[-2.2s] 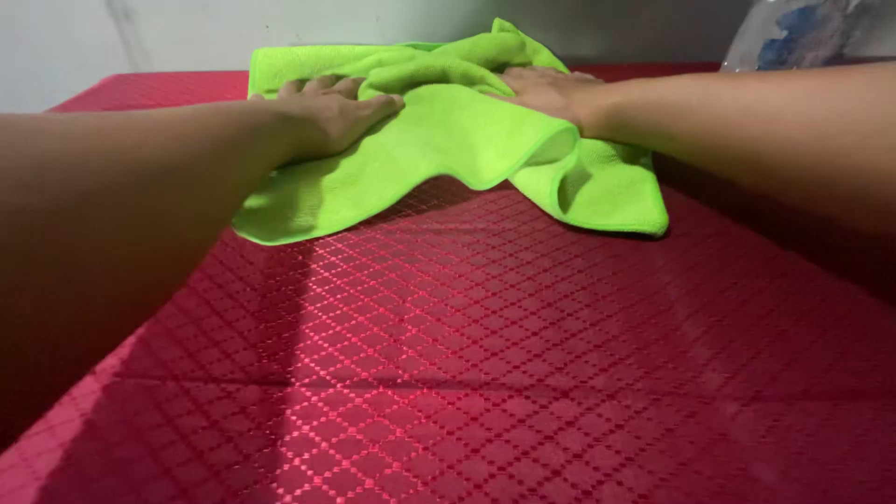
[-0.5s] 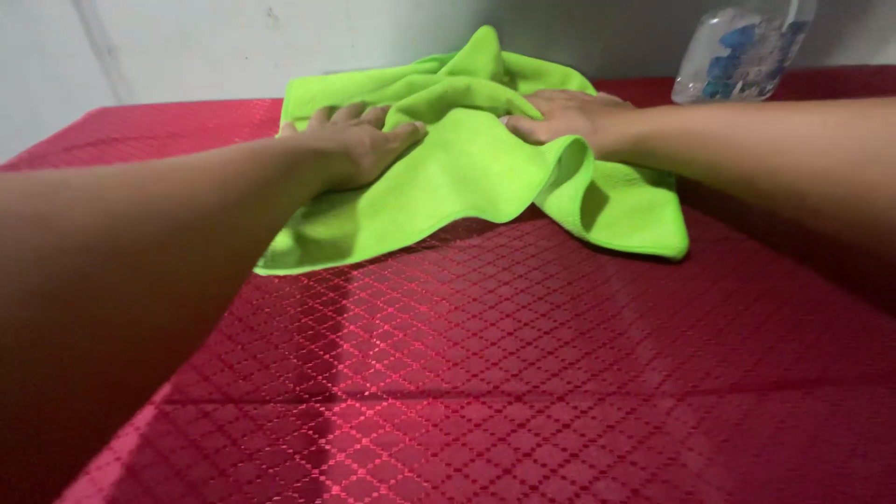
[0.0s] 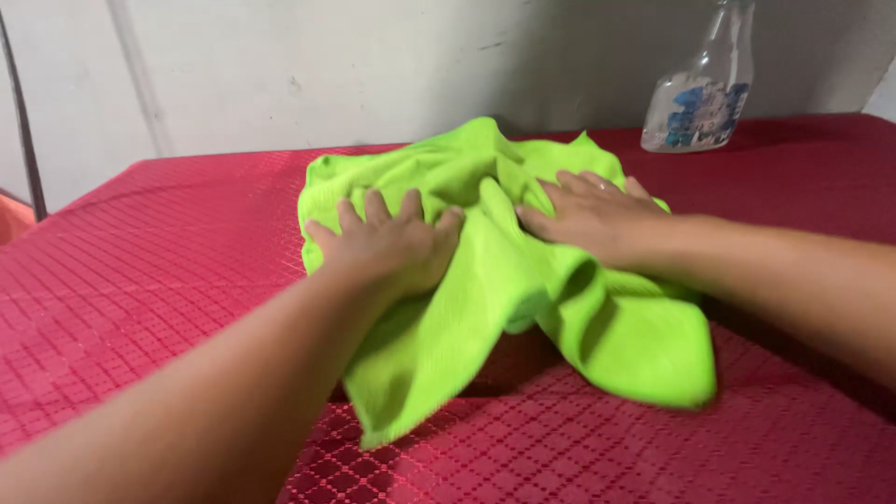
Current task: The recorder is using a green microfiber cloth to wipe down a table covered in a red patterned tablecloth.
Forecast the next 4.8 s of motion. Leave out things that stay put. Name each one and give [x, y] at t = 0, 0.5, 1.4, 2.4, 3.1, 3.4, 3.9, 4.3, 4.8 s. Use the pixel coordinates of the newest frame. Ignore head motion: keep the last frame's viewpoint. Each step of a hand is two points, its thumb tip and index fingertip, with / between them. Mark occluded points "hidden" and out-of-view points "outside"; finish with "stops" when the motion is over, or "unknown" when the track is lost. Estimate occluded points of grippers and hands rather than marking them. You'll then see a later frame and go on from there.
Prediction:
green microfiber cloth: [497, 259] [530, 326] [483, 208] [532, 285] [501, 210] [531, 260] [556, 322] [543, 241] [526, 216]
left hand: [455, 214]/[410, 188] [489, 279]/[484, 219] [482, 208]/[459, 166] [484, 237]/[474, 195] [465, 177]/[429, 157] [504, 225]/[455, 201] [541, 262]/[501, 196] [536, 207]/[502, 161] [502, 179]/[452, 157]
right hand: [521, 217]/[539, 176] [587, 281]/[559, 224] [494, 181]/[509, 155] [565, 240]/[544, 186] [520, 175]/[541, 145] [528, 225]/[545, 174] [575, 238]/[566, 181] [573, 189]/[554, 158] [538, 179]/[567, 144]

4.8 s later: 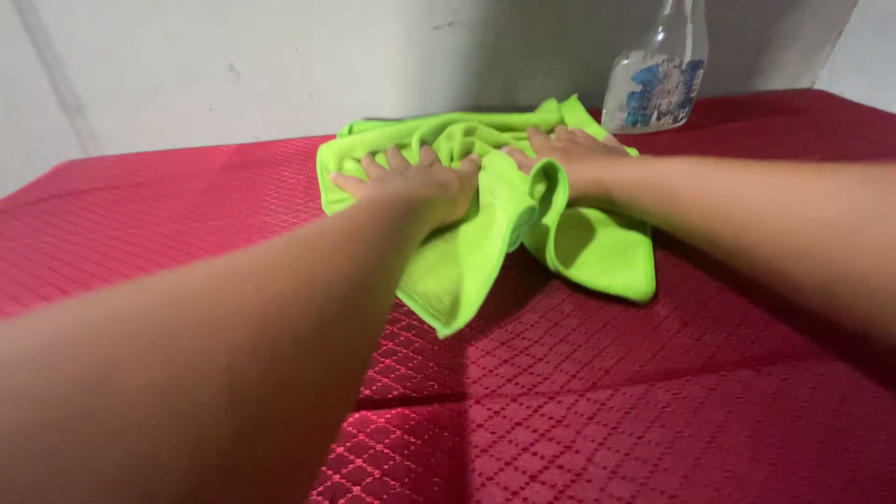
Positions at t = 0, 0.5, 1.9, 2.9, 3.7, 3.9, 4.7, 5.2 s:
green microfiber cloth: [497, 196] [524, 288] [507, 245] [511, 217] [527, 265] [536, 291] [502, 197] [520, 267]
left hand: [474, 158]/[425, 141] [498, 227]/[452, 195] [471, 205]/[430, 170] [483, 181]/[445, 143] [496, 213]/[457, 181] [488, 249]/[471, 202] [480, 169]/[445, 142] [484, 213]/[449, 183]
right hand: [507, 161]/[531, 129] [554, 220]/[549, 179] [514, 200]/[517, 170] [517, 172]/[515, 139] [552, 236]/[531, 179] [602, 245]/[573, 207] [528, 191]/[506, 143] [550, 241]/[530, 175]

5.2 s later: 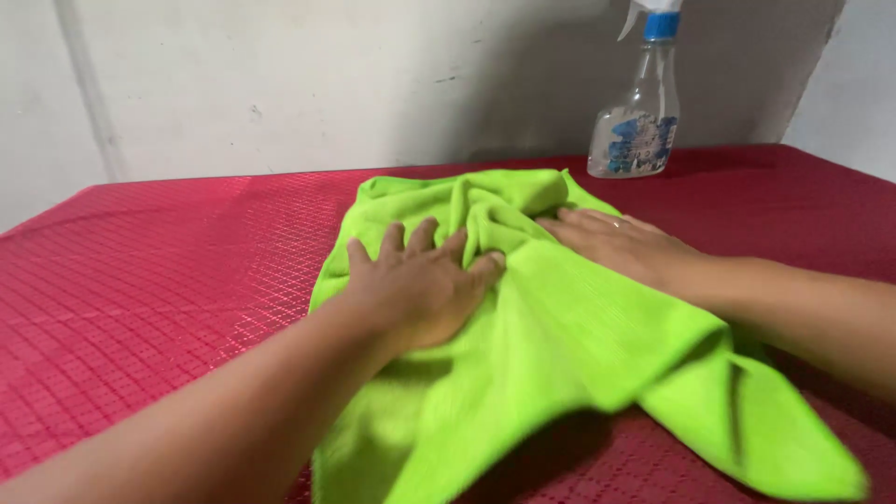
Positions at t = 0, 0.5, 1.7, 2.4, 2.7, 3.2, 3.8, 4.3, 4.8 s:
green microfiber cloth: [532, 315] [543, 337] [558, 319] [576, 291] [574, 259] [568, 300] [538, 332] [520, 252] [509, 287]
left hand: [498, 261]/[460, 226] [504, 282]/[488, 246] [526, 266]/[496, 223] [525, 254]/[508, 208] [519, 229]/[487, 187] [517, 249]/[474, 216] [482, 279]/[473, 225] [496, 228]/[459, 185] [467, 241]/[420, 209]
right hand: [562, 287]/[541, 218] [614, 274]/[602, 229] [620, 294]/[596, 233] [644, 234]/[646, 195] [620, 213]/[639, 182] [614, 242]/[628, 207] [590, 265]/[564, 219] [564, 231]/[545, 192] [537, 236]/[552, 202]

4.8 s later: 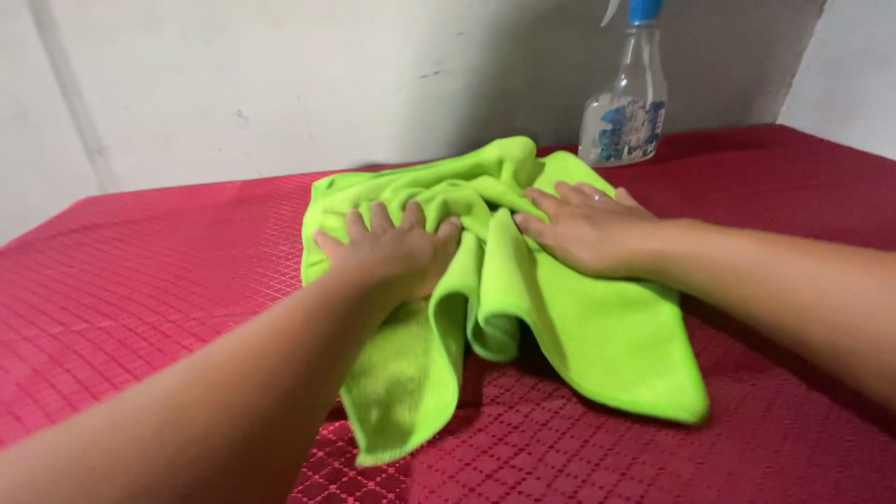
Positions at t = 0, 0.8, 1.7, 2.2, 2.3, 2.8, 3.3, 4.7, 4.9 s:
green microfiber cloth: [497, 266] [495, 288] [469, 262] [485, 323] [486, 321] [460, 238] [472, 262] [444, 246] [451, 267]
left hand: [454, 224]/[411, 198] [445, 250]/[422, 206] [425, 219]/[379, 194] [432, 282]/[419, 227] [435, 269]/[420, 218] [438, 205]/[405, 174] [440, 214]/[388, 194] [400, 215]/[359, 190] [406, 226]/[359, 201]
right hand: [520, 217]/[535, 185] [545, 233]/[519, 189] [503, 208]/[510, 179] [564, 266]/[533, 223] [556, 259]/[523, 217] [482, 200]/[485, 165] [512, 219]/[519, 189] [477, 202]/[489, 177] [486, 214]/[500, 184]

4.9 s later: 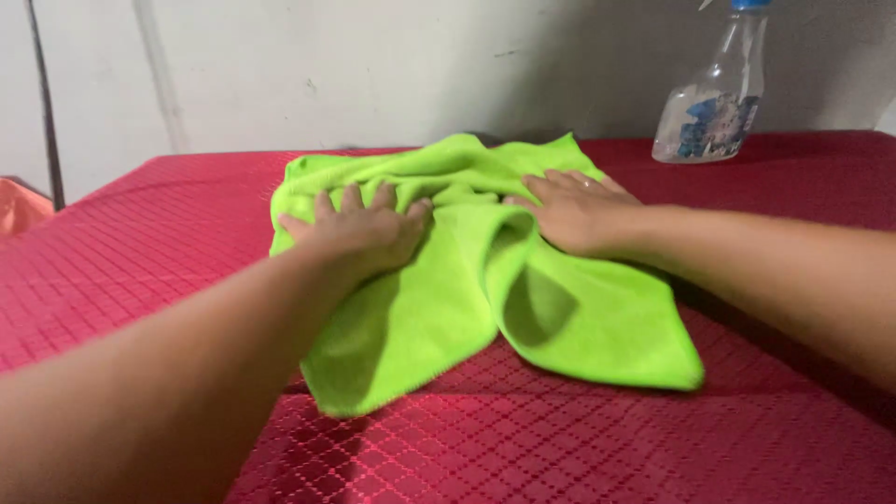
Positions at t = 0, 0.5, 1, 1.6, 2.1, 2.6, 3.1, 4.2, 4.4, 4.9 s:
green microfiber cloth: [469, 252] [490, 300] [482, 265] [467, 228] [511, 306] [497, 283] [493, 222] [515, 287] [513, 259] [515, 248]
left hand: [426, 206]/[385, 180] [447, 272]/[425, 217] [459, 225]/[439, 182] [452, 199]/[410, 175] [483, 271]/[454, 220] [456, 231]/[431, 186] [448, 185]/[412, 160] [476, 234]/[447, 193] [478, 211]/[445, 166] [480, 200]/[437, 175]
right hand: [508, 201]/[529, 173] [557, 253]/[525, 203] [505, 222]/[480, 184] [488, 215]/[495, 171] [571, 271]/[541, 229] [553, 214]/[544, 172] [516, 211]/[533, 150] [550, 234]/[547, 184] [538, 206]/[542, 162] [533, 229]/[540, 176]

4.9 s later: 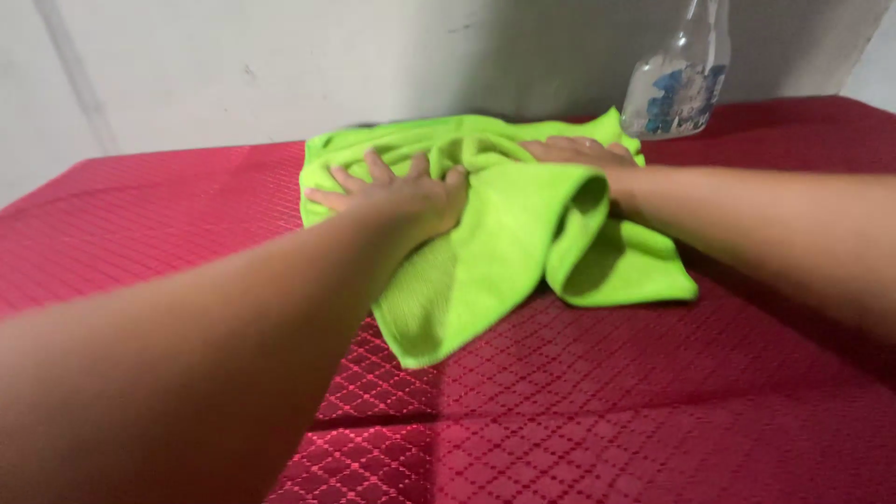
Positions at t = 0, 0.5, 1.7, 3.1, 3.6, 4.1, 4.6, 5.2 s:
green microfiber cloth: [497, 217] [524, 275] [514, 220] [526, 201] [550, 297] [564, 268] [567, 218] [567, 303]
left hand: [463, 170]/[418, 149] [478, 229]/[462, 190] [472, 169]/[437, 144] [493, 154]/[464, 125] [507, 228]/[480, 187] [521, 205]/[503, 158] [520, 165]/[478, 136] [505, 238]/[472, 201]
right hand: [513, 198]/[516, 147] [595, 223]/[580, 178] [552, 205]/[542, 143] [552, 185]/[537, 129] [617, 231]/[615, 181] [609, 194]/[604, 145] [580, 191]/[592, 128] [681, 210]/[674, 174]

